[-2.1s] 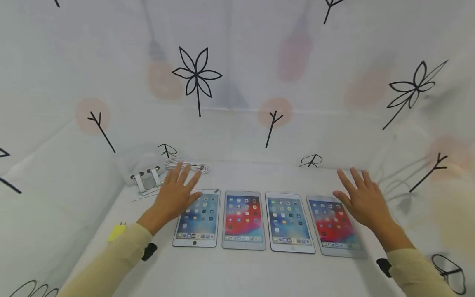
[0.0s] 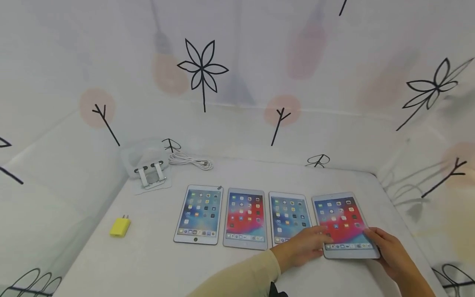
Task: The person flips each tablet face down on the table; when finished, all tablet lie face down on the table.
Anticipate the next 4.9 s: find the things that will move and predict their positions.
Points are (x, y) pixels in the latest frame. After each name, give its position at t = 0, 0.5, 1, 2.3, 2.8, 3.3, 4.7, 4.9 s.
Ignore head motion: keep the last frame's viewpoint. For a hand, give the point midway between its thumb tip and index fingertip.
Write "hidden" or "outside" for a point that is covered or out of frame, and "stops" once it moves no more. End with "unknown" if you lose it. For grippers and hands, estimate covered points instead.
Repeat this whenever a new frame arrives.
gold-backed tablet with red screen: (344, 224) (338, 219) (331, 216) (341, 230) stops
left hand: (339, 237) (345, 222) (341, 221) (331, 244) (333, 245) (307, 214) (287, 220) (288, 221)
right hand: (371, 227) (357, 223) (346, 220) (363, 229) (365, 233) (359, 228) (321, 211) (323, 213)

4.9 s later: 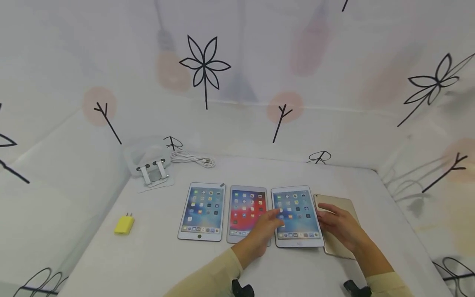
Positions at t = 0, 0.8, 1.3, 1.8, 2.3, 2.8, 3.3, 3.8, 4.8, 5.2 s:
gold-backed tablet with blue screen: (296, 215) (287, 211) (290, 210) (297, 213) (299, 219) stops
left hand: (291, 217) (299, 214) (295, 213) (293, 222) (292, 232) (291, 226) (290, 226) (291, 228) (240, 222) (241, 223)
right hand: (326, 209) (303, 216) (305, 213) (319, 209) (321, 213) (321, 214) (320, 215) (320, 217) (279, 205) (275, 206)

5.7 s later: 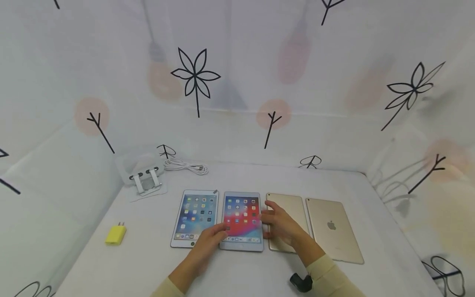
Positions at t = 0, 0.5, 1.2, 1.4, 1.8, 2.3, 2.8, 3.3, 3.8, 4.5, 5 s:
gold-backed tablet with red screen: (242, 219) (239, 215) (233, 211) (235, 211) (238, 210) (244, 212) (243, 219) stops
left hand: (234, 230) (235, 223) (243, 218) (239, 218) (229, 216) (233, 226) (228, 235) (227, 231) (230, 231) (229, 232) (206, 222)
right hand: (269, 209) (257, 210) (243, 211) (243, 213) (263, 203) (267, 200) (266, 210) (267, 212) (268, 213) (267, 215) (243, 199)

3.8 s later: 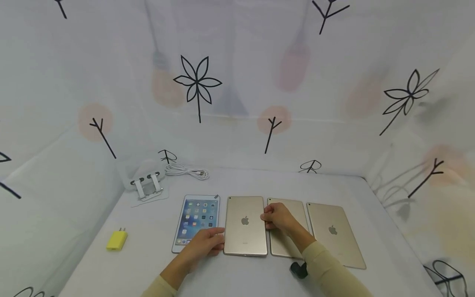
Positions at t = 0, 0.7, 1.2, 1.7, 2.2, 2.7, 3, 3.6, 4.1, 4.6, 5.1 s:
gold-backed tablet with blue screen and sticker: (197, 223) (197, 223) (197, 223) (197, 223) (198, 222) (198, 222) (198, 221) (192, 214) (190, 211) (187, 212) (191, 211)
left hand: (231, 236) (230, 236) (208, 226) (187, 227) (189, 229) (191, 228) (193, 227) (198, 222) (200, 224) (181, 218) (178, 222)
right hand: (269, 217) (268, 219) (244, 203) (229, 200) (223, 202) (223, 201) (224, 201) (207, 201) (203, 203) (202, 207) (219, 195)

